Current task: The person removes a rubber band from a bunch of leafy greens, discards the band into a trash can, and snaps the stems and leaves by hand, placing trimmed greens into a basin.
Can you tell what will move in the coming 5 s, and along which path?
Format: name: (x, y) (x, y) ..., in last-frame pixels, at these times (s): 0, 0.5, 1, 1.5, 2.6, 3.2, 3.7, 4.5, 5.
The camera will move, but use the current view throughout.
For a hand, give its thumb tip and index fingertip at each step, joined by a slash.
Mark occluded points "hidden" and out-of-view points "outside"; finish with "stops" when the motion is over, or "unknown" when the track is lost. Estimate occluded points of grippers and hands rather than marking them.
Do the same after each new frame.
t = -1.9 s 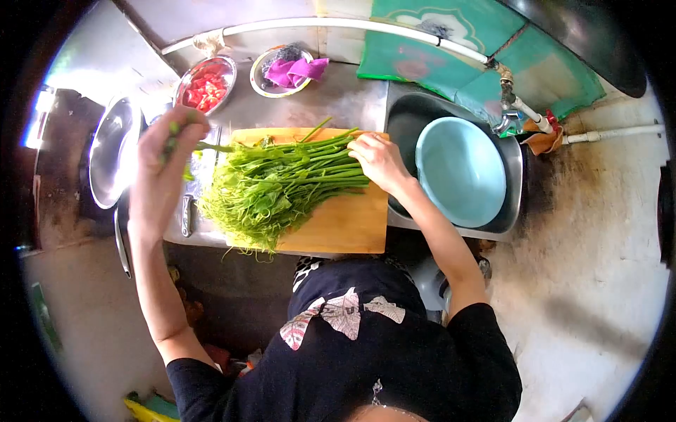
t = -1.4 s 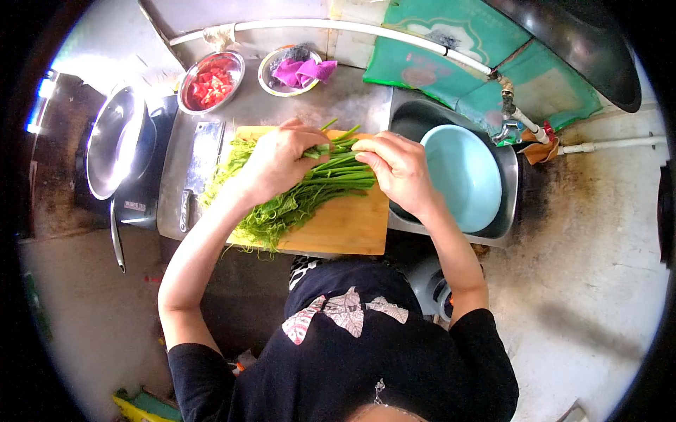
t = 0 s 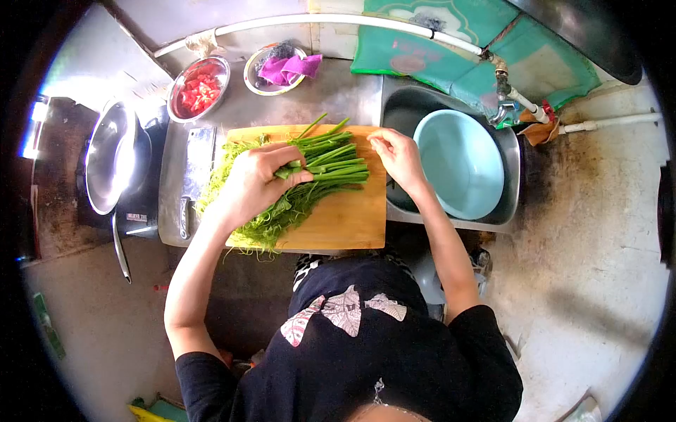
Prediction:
bunch of leafy green shoots: (283, 172) (200, 179) (113, 205) (147, 173) (302, 170) (302, 174) (305, 181) (305, 189) (263, 184)
left hand: (298, 174)/(301, 161) (227, 172)/(226, 159) (63, 179)/(75, 156) (179, 150)/(178, 134) (325, 176)/(317, 163) (324, 178)/(309, 171) (321, 185)/(311, 173) (311, 191)/(309, 180) (284, 181)/(276, 172)
right hand: (371, 142)/(372, 140) (325, 122)/(314, 120) (344, 183)/(347, 172) (349, 169)/(349, 164) (347, 166)/(360, 179) (365, 163)/(357, 178) (341, 179)/(345, 172) (345, 186)/(343, 180) (467, 170)/(450, 191)

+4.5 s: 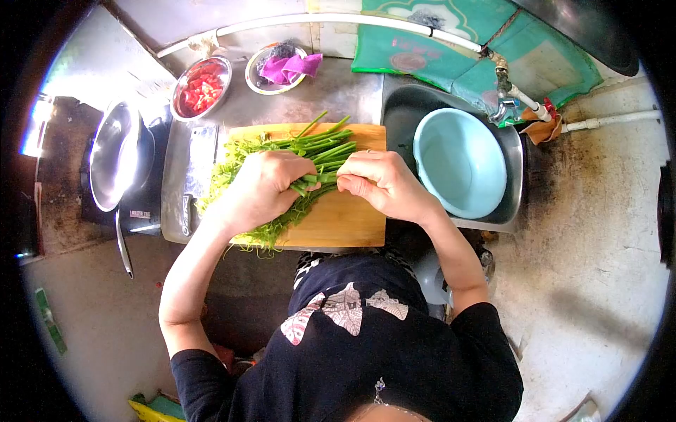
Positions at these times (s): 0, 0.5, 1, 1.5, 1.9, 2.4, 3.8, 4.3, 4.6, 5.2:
bunch of leafy green shoots: (301, 185) (260, 180) (217, 156) (240, 163) (289, 166) (290, 174) (258, 179) (148, 198) (127, 201) (300, 164)
left hand: (307, 187)/(306, 176) (280, 177)/(273, 168) (249, 161)/(238, 155) (250, 166)/(259, 147) (308, 176)/(302, 162) (309, 180)/(296, 174) (275, 181)/(281, 165) (130, 156)/(137, 150) (123, 146)/(127, 134) (321, 181)/(317, 168)
right hand: (340, 182)/(340, 177) (462, 164)/(446, 187) (358, 171)/(361, 167) (350, 155)/(351, 150) (370, 135)/(352, 131) (348, 169)/(359, 186) (400, 153)/(389, 148) (345, 184)/(347, 177) (351, 176)/(347, 170) (346, 171)/(342, 160)

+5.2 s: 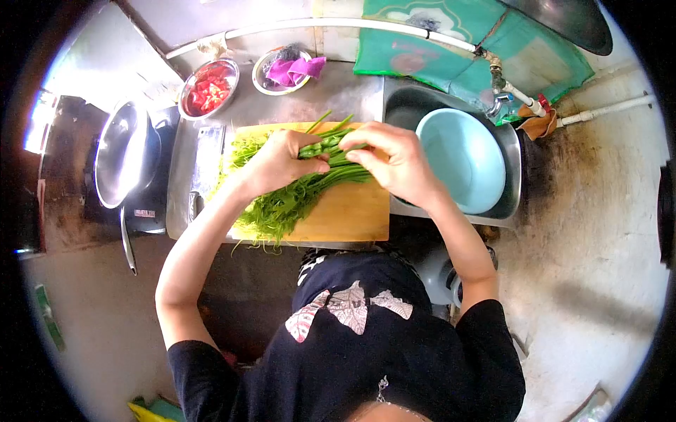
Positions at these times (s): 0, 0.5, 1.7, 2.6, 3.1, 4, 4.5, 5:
bunch of leafy green shoots: (308, 152) (310, 161) (312, 167) (186, 177) (298, 144) (305, 162) (311, 164) (278, 158)
left hand: (328, 169)/(324, 157) (326, 172)/(319, 164) (326, 176)/(314, 173) (172, 150)/(177, 150) (325, 152)/(325, 149) (328, 169)/(314, 169) (330, 170)/(315, 169) (302, 167)/(295, 165)
right hand: (353, 156)/(348, 146) (360, 161)/(370, 158) (342, 164)/(348, 157) (386, 130)/(376, 127) (395, 118)/(386, 113) (365, 158)/(355, 166) (356, 170)/(361, 164) (414, 148)/(405, 143)

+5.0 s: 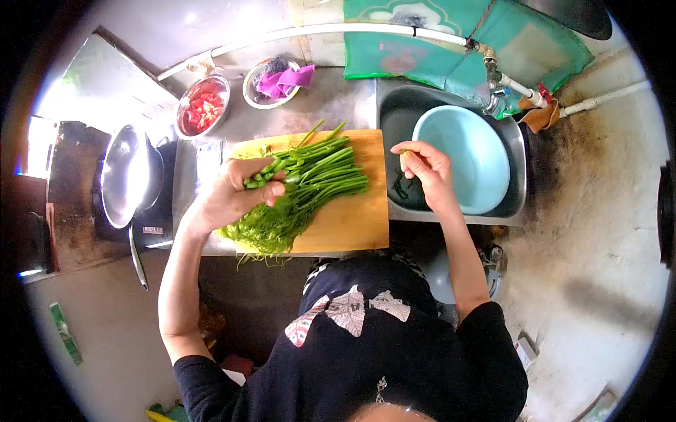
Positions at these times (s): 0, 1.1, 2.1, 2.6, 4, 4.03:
bunch of leafy green shoots: (262, 181) (57, 216) (143, 167) (288, 98) (477, 158) (479, 158)

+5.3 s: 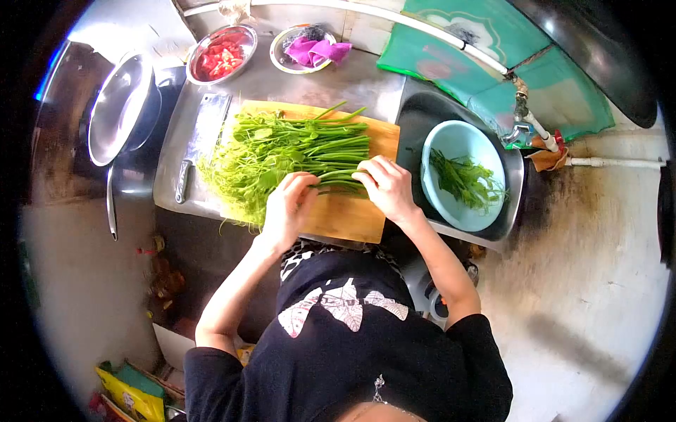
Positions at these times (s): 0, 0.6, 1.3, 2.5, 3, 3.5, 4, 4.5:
bunch of leafy green shoots: (317, 183) (334, 173) (339, 174) (336, 176) (335, 181) (332, 174) (334, 180) (334, 190)
left hand: (315, 193)/(315, 180) (334, 177)/(341, 167) (353, 171)/(355, 170) (342, 184)/(345, 178) (351, 186)/(352, 180) (339, 178)/(344, 177) (341, 187)/(338, 175) (348, 200)/(345, 195)
right hand: (356, 176)/(363, 174) (381, 173)/(383, 168) (400, 165)/(393, 177) (396, 176)/(393, 173) (365, 187)/(369, 181) (416, 177)/(414, 170) (371, 202)/(374, 196) (370, 201)/(373, 195)

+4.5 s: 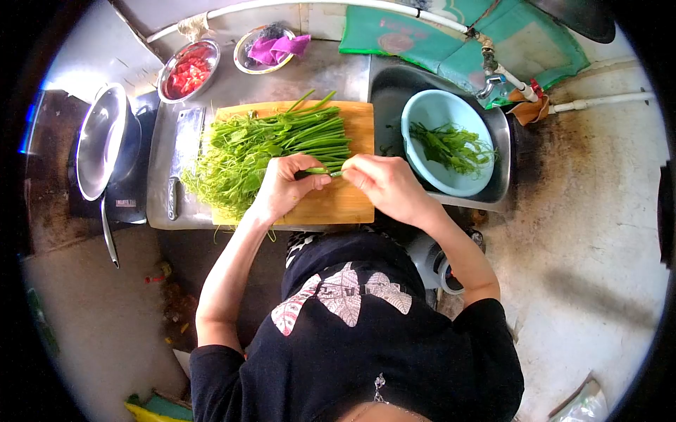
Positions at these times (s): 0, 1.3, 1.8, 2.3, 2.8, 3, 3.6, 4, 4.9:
bunch of leafy green shoots: (311, 172) (295, 169) (307, 173) (297, 176) (295, 164) (307, 165) (314, 157) (316, 162) (310, 163)
left hand: (327, 180)/(324, 175) (309, 174)/(307, 169) (324, 181)/(318, 173) (308, 183)/(309, 175) (304, 169)/(305, 161) (317, 171)/(319, 156) (328, 164)/(325, 155) (325, 166)/(325, 157) (324, 166)/(324, 161)
right hand: (347, 174)/(350, 168) (344, 177)/(349, 174) (350, 166)/(344, 158) (394, 142)/(389, 148) (353, 169)/(354, 162) (357, 166)/(360, 161) (349, 157)/(350, 148) (348, 161)/(354, 160) (368, 144)/(361, 156)

